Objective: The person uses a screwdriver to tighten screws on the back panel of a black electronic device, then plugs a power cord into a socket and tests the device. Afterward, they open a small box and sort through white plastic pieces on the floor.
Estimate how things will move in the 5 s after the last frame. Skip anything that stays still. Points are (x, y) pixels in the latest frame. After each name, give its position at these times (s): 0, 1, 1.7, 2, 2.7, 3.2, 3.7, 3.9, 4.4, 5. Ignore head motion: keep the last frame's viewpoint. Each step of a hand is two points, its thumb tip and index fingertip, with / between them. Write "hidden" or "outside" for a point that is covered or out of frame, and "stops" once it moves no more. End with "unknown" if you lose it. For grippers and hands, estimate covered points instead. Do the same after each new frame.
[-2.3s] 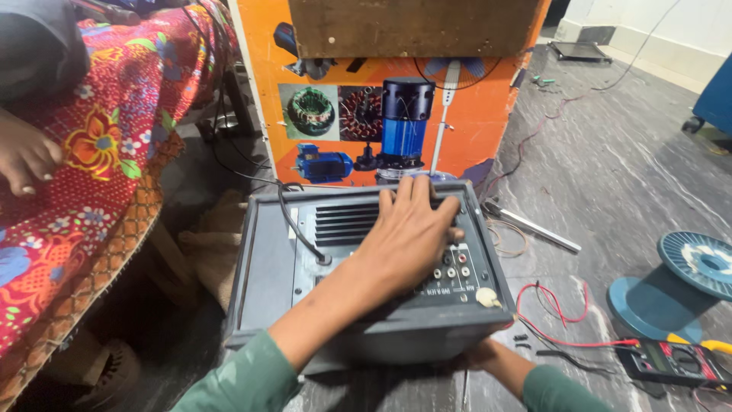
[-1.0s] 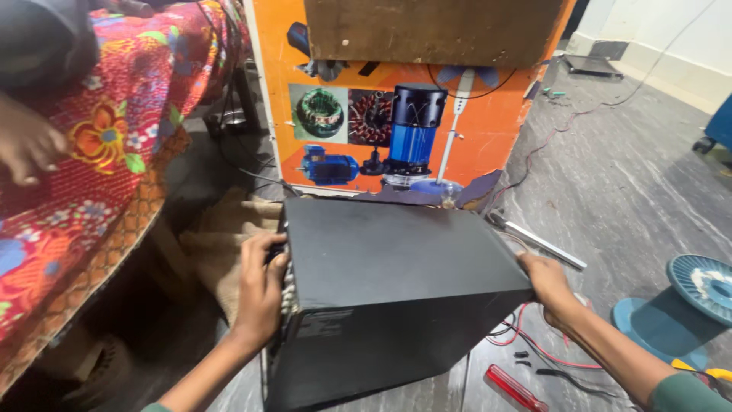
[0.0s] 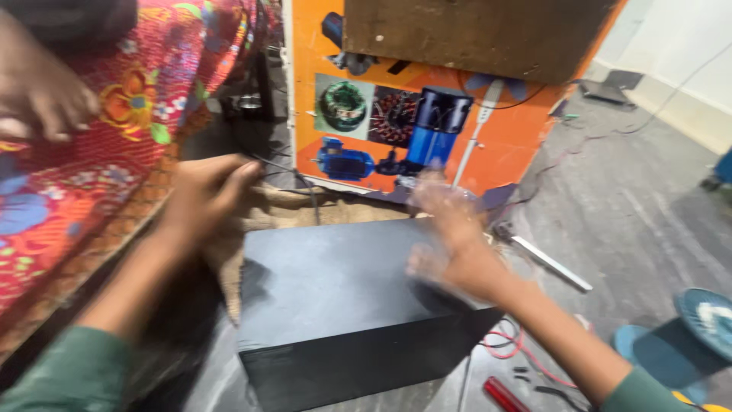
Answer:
left hand: (259, 179)/(261, 174) (388, 279)/(374, 234) (374, 183)/(373, 245) (367, 186)/(367, 243) (361, 164)/(370, 233) (367, 187)/(368, 243) (373, 197)/(370, 250) (372, 202)/(370, 254) (366, 191)/(366, 256) (414, 238)/(401, 260)
right hand: (418, 248)/(436, 187) (408, 265)/(406, 218) (473, 187)/(456, 241) (478, 193)/(457, 246) (508, 159)/(472, 219) (470, 192)/(449, 246) (470, 184)/(443, 230) (456, 195)/(437, 241) (484, 183)/(456, 240) (402, 233)/(399, 253)

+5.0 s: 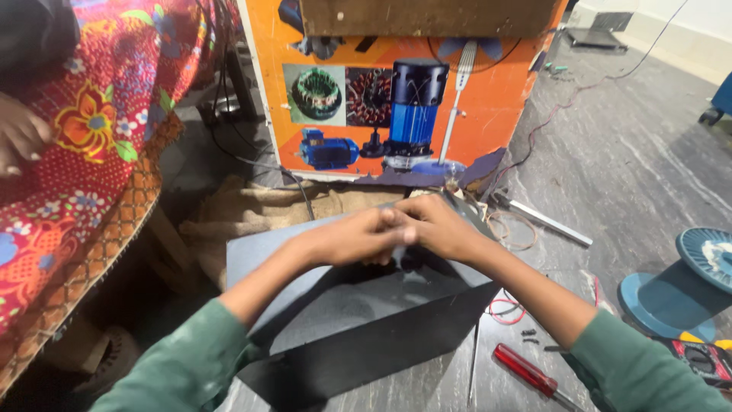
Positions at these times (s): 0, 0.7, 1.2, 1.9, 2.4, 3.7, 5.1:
black speaker box: (360, 300) (360, 300) (360, 300) (360, 300) (360, 300) (362, 285) (367, 302)
left hand: (403, 213)/(395, 238) (395, 265)/(387, 214) (391, 247)/(388, 214) (377, 226)/(387, 222) (392, 256)/(388, 217) (461, 222)/(434, 191) (431, 230)/(425, 205)
right hand: (390, 210)/(392, 232) (397, 243)/(394, 185) (469, 145)/(445, 211) (459, 160)/(445, 221) (423, 169)/(404, 138) (537, 173)/(518, 173) (442, 229)/(441, 200)

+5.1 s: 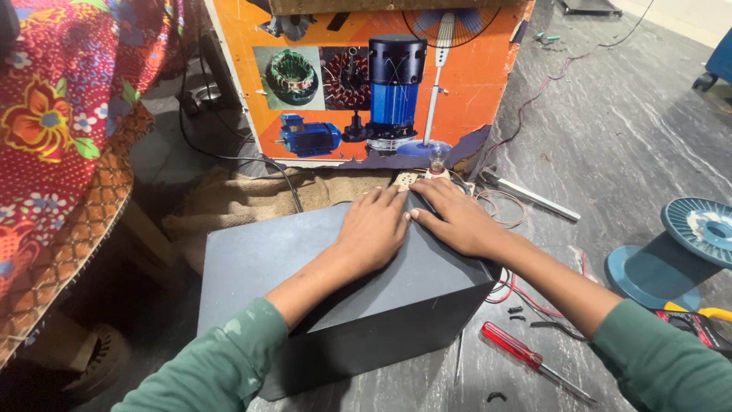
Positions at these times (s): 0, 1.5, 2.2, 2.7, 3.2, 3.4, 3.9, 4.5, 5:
left hand: (405, 216)/(400, 190) (392, 214)/(378, 197) (396, 223)/(383, 208) (378, 190)/(370, 198) (383, 184)/(374, 202) (381, 186)/(374, 203) (378, 191)/(367, 188) (377, 193)/(370, 198) (374, 205)/(370, 202)
right hand: (416, 215)/(415, 185) (394, 201)/(406, 192) (397, 207)/(414, 196) (394, 202)/(407, 206) (390, 198)/(399, 203) (383, 206)/(382, 193) (385, 195)/(402, 191) (384, 195)/(401, 201) (387, 192)/(408, 185)

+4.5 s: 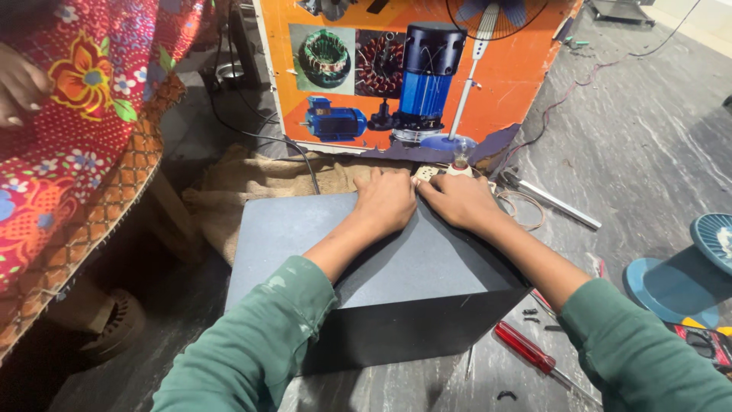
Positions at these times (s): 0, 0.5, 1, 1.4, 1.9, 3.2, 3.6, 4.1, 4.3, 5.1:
black speaker box: (372, 278) (371, 282) (371, 282) (369, 281) (363, 285) (369, 273) (369, 273) (366, 281) (365, 279) (349, 276)
left hand: (413, 182)/(403, 187) (408, 194)/(403, 191) (415, 185)/(408, 192) (418, 185)/(406, 189) (503, 308)/(463, 234) (466, 353)/(490, 337) (463, 359)/(494, 341) (485, 352)/(497, 331) (482, 354)/(496, 331) (474, 354)/(483, 335)
right hand: (419, 185)/(434, 193) (424, 181)/(444, 177) (421, 186)/(433, 192) (427, 177)/(429, 170) (444, 176)/(449, 146) (433, 210)/(442, 175) (443, 204)/(465, 186) (438, 208)/(467, 201) (437, 206)/(467, 202) (435, 198)/(464, 198)

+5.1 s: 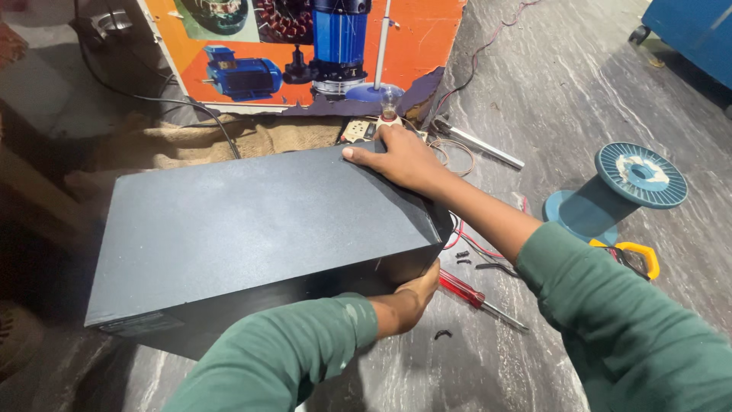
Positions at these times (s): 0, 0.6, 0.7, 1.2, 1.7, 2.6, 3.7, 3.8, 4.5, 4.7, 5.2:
black speaker box: (272, 246) (286, 243) (286, 241) (292, 242) (289, 241) stops
left hand: (408, 302)/(416, 283) (400, 311)/(412, 289) (402, 311)/(415, 289) (393, 201)/(399, 197) (327, 146)/(318, 159) (319, 148)/(314, 157) stops
right hand: (347, 154)/(381, 151) (346, 155)/(375, 142) (345, 156)/(361, 132) (329, 135)/(347, 133) (323, 127)/(326, 125) (313, 129)/(304, 124) (312, 127)/(312, 131) (312, 127)/(312, 131) (314, 129)/(315, 133) (313, 129)/(314, 132) (309, 127)/(310, 125)

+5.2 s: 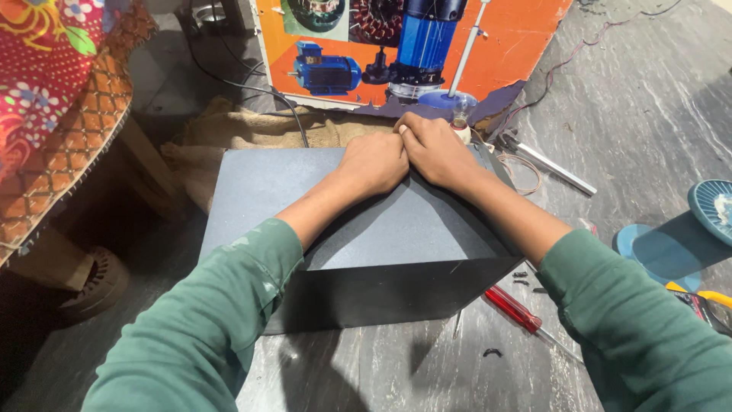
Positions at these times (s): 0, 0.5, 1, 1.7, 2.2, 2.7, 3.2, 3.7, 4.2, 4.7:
black speaker box: (358, 237) (360, 245) (360, 247) (356, 243) (355, 246) (357, 246) (353, 244) (345, 241) (341, 229) (351, 231)
left hand: (405, 149)/(391, 161) (450, 188)/(436, 149) (489, 217)/(464, 164) (486, 218)/(448, 173) (486, 220)/(447, 168) (483, 217)/(449, 169) (485, 218)/(455, 170) (523, 248)/(474, 188) (535, 283)/(509, 216) (527, 275)/(512, 226)
right hand: (403, 127)/(401, 125) (447, 130)/(465, 90) (461, 140)/(465, 129) (431, 151)/(414, 146) (426, 144)/(415, 148) (406, 158)/(407, 155) (418, 149)/(418, 146) (454, 167)/(453, 148) (494, 190)/(478, 171) (501, 196)/(489, 174)

